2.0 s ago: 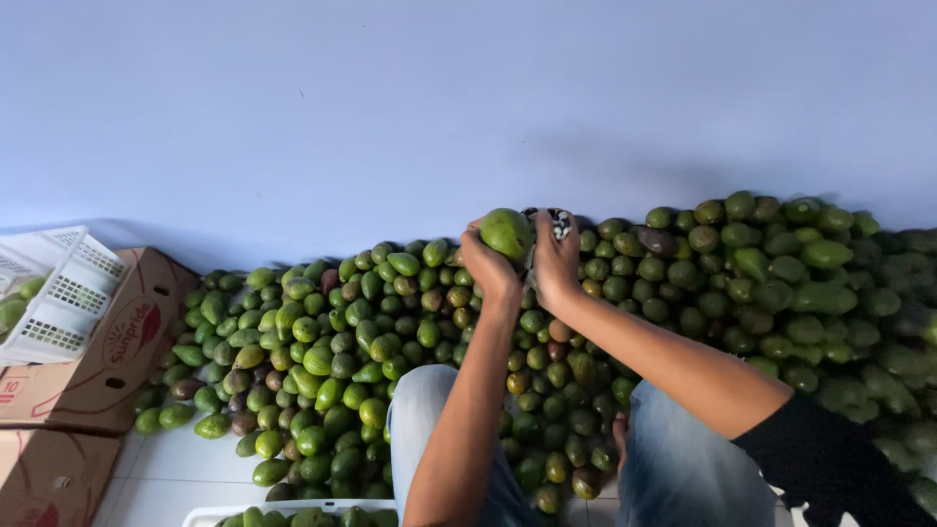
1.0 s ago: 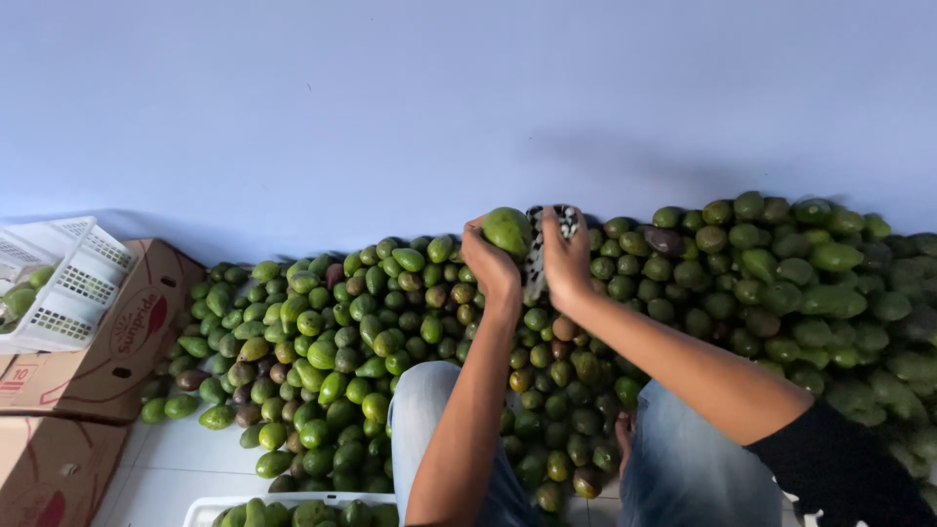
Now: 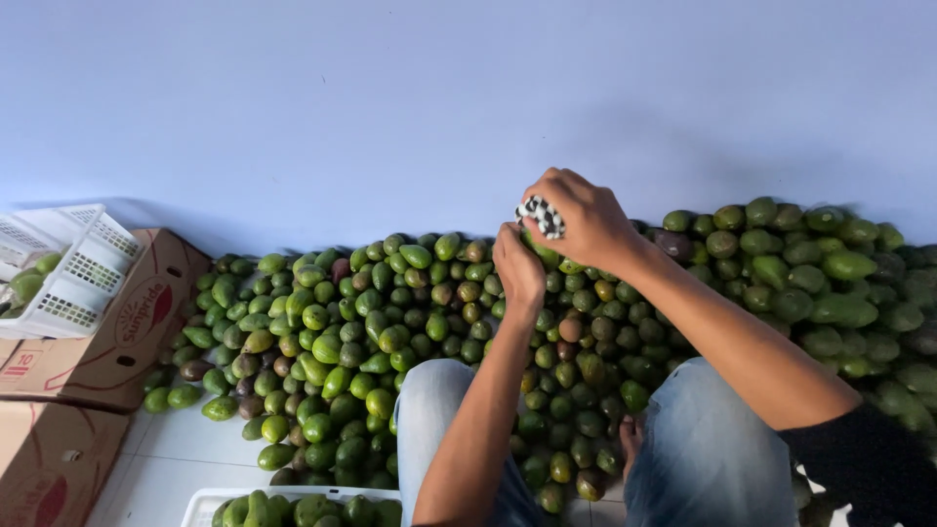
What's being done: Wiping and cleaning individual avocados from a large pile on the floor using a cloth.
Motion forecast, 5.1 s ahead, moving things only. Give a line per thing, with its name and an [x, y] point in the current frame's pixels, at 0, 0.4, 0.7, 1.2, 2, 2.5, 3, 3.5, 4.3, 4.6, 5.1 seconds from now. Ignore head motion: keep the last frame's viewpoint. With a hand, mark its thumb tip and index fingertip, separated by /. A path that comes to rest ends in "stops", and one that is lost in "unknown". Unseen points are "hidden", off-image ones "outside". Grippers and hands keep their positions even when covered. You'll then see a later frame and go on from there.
black-and-white checkered cloth: [542, 215] [560, 206] [544, 243] [582, 221] [584, 204] [586, 199] [578, 221] [564, 237] [564, 243] [566, 241] [574, 237]
plump green avocado: [540, 246] [548, 245] [536, 244] [532, 220] [544, 234] [554, 236] [531, 225] [529, 222] [526, 230] stops
left hand: [507, 228]/[534, 236] [514, 230]/[541, 231] [504, 230]/[533, 233] [497, 220]/[511, 219] [509, 221]/[541, 208] [520, 227]/[552, 216] [495, 223]/[523, 209] [496, 218]/[522, 209] [498, 224]/[529, 214] [498, 225]/[527, 215] [494, 224]/[519, 209]
right hand: [533, 218]/[533, 200] [549, 211]/[549, 194] [534, 239]/[535, 225] [574, 208]/[572, 208] [575, 196]/[570, 196] [575, 197]/[573, 197] [563, 216]/[569, 208] [549, 231]/[557, 219] [549, 231]/[555, 222] [549, 229]/[556, 218] [573, 205]/[568, 212]

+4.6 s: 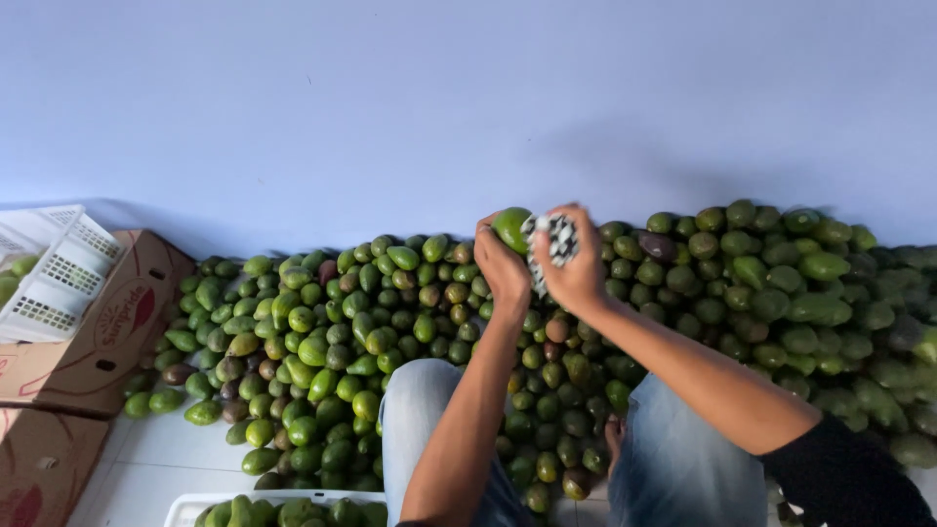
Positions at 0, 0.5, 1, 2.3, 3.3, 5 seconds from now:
black-and-white checkered cloth: [552, 240] [561, 236] [538, 200] [643, 246] [624, 278] [624, 278]
plump green avocado: [512, 230] [514, 231] [536, 245] [509, 246] [489, 242] hidden
left hand: [486, 225]/[515, 215] [482, 224]/[506, 209] [502, 231]/[528, 235] [482, 232]/[497, 228] [456, 229]/[473, 230] [304, 510]/[310, 500]
right hand: [536, 229]/[543, 218] [560, 205]/[555, 212] [526, 204]/[523, 206] [633, 254]/[645, 233] [533, 232]/[527, 231] [386, 508]/[381, 508]

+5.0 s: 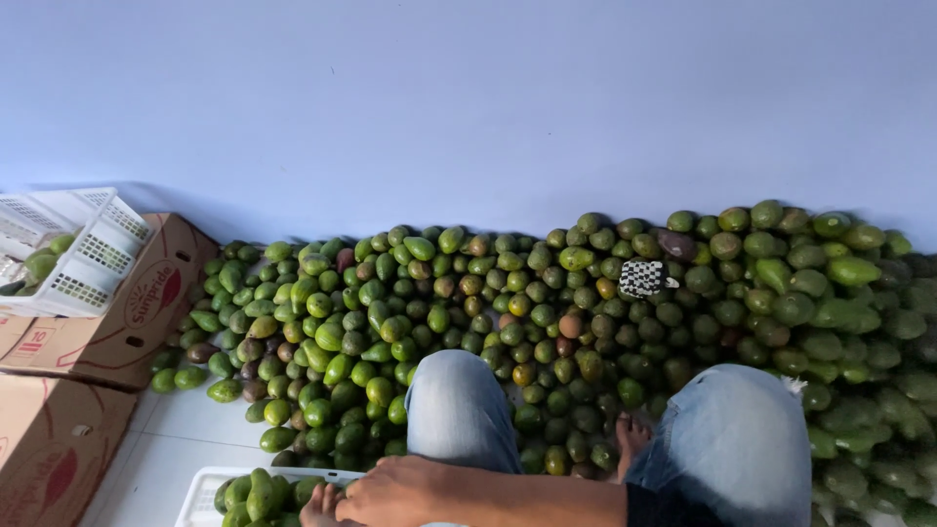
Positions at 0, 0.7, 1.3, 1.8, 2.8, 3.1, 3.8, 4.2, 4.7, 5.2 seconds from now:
black-and-white checkered cloth: [641, 278] [641, 278] [641, 278] [641, 278] [641, 278] [641, 278] [641, 278] [623, 269] [607, 255] [566, 218]
elongated green avocado: [419, 247] [419, 247] [419, 247] [402, 244] [434, 205] [510, 217] [509, 258] [504, 248] [499, 246] [494, 243]
left hand: [311, 498]/[318, 488] [440, 218]/[456, 219] [495, 229]/[511, 236] [479, 236]/[493, 239] [453, 229]/[472, 229] [473, 241]/[500, 243] [476, 228]/[520, 233] [467, 215]/[506, 224] [466, 217]/[506, 224] [454, 215]/[473, 214]
right hand: [363, 515]/[359, 514] [452, 276]/[454, 283] [426, 267]/[425, 260] [401, 251]/[402, 233] [433, 203]/[429, 188] [509, 209]/[488, 193] [600, 208]/[597, 205] [621, 258]/[620, 242] [589, 251]/[603, 248] [544, 211]/[540, 172]

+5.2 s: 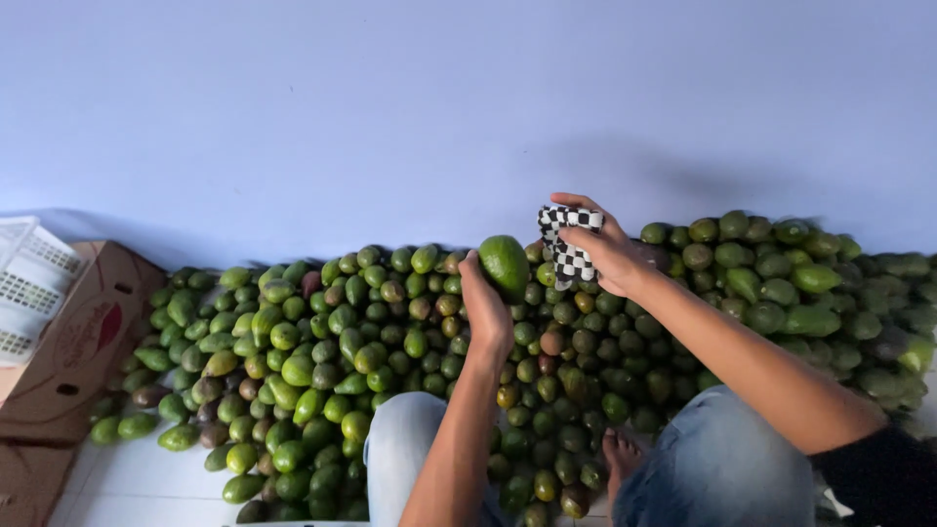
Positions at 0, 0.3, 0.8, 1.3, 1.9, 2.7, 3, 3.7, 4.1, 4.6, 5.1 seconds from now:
black-and-white checkered cloth: [568, 240] [546, 248] [551, 245] [550, 244] [556, 235] [547, 241] [557, 235] [551, 231] [555, 234] [551, 237] [538, 226]
elongated green avocado: [504, 266] [518, 263] [521, 259] [517, 254] [525, 259] [514, 250] [521, 255] stops
left hand: [473, 241]/[484, 238] [481, 245]/[514, 238] [484, 250]/[522, 250] [483, 245]/[519, 245] [485, 252]/[523, 252] [480, 247]/[509, 253] [483, 257]/[517, 245] [493, 247]/[508, 229] [480, 255]/[514, 239] [477, 252]/[509, 237] [486, 250]/[508, 231]
right hand: [559, 235]/[552, 197] [555, 210]/[532, 204] [556, 227]/[542, 221] [563, 223]/[555, 221] [567, 221]/[561, 222] [557, 225]/[555, 218] [559, 222]/[555, 218] [559, 216]/[553, 219] [561, 221]/[558, 223] [558, 216]/[552, 215] [549, 210]/[540, 209]

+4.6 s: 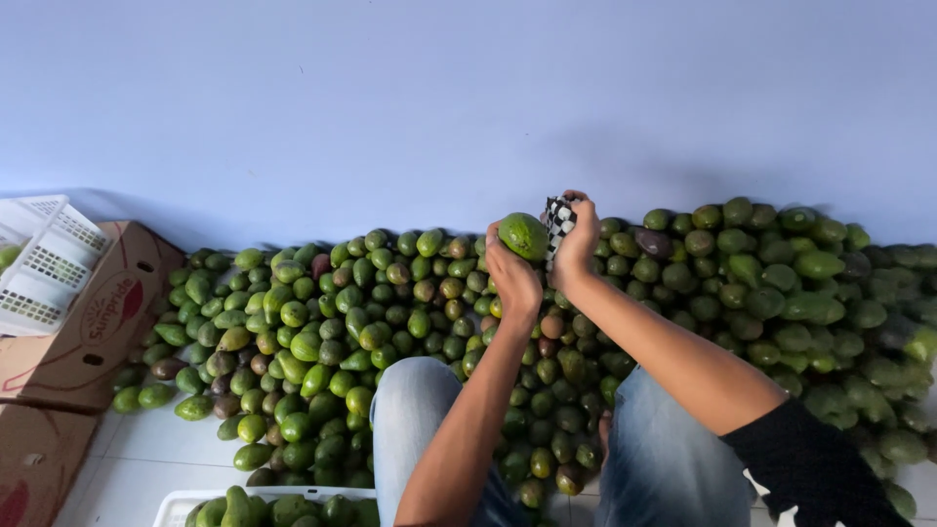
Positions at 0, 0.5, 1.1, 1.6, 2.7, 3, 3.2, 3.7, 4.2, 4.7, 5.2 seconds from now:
black-and-white checkered cloth: [558, 224] [546, 214] [537, 219] [535, 235] [556, 232] [560, 226] stops
elongated green avocado: [523, 237] [527, 242] [538, 250] [517, 238] [519, 237] [526, 231] [537, 244] [541, 246] [532, 240] [527, 237] [522, 235]
left hand: [485, 236]/[517, 223] [495, 233]/[517, 217] [501, 242]/[534, 244] [493, 233]/[520, 239] [485, 237]/[517, 227] [485, 233]/[514, 226] [493, 229]/[514, 242] [500, 237]/[543, 224] [491, 241]/[531, 228] [493, 236]/[525, 236] [493, 232]/[524, 235]
right hand: [565, 203]/[559, 202] [556, 198]/[548, 197] [533, 198]/[524, 200] [529, 236]/[524, 223] [556, 217]/[552, 215] [569, 208]/[567, 205] [567, 205]/[558, 203] [570, 199]/[565, 199] [571, 205]/[570, 206] [567, 209]/[564, 208] [564, 210]/[564, 206]

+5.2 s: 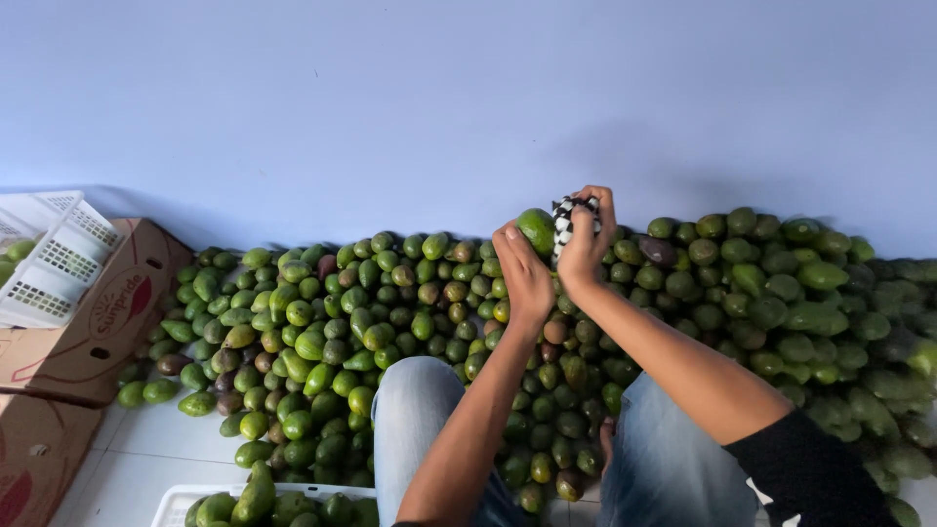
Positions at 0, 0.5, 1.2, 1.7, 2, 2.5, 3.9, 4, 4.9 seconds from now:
black-and-white checkered cloth: [572, 221] [569, 219] [540, 224] [553, 203] [552, 241] [571, 239] [567, 228] [566, 229] [607, 240]
elongated green avocado: [534, 233] [534, 233] [549, 244] [559, 251] [529, 234] [538, 238] [536, 242] [533, 239] [507, 264]
left hand: [505, 229]/[536, 232] [498, 234]/[533, 223] [528, 237]/[543, 246] [519, 237]/[547, 234] [503, 236]/[531, 233] [499, 239]/[534, 230] [497, 239]/[532, 231] [494, 239]/[529, 230] [472, 250]/[482, 265]
right hand: [575, 210]/[575, 206] [581, 202]/[578, 203] [533, 227]/[533, 213] [546, 207]/[543, 199] [548, 235]/[547, 225] [580, 220]/[577, 219] [576, 212]/[574, 213] [572, 214]/[571, 215] [596, 205]/[623, 216]

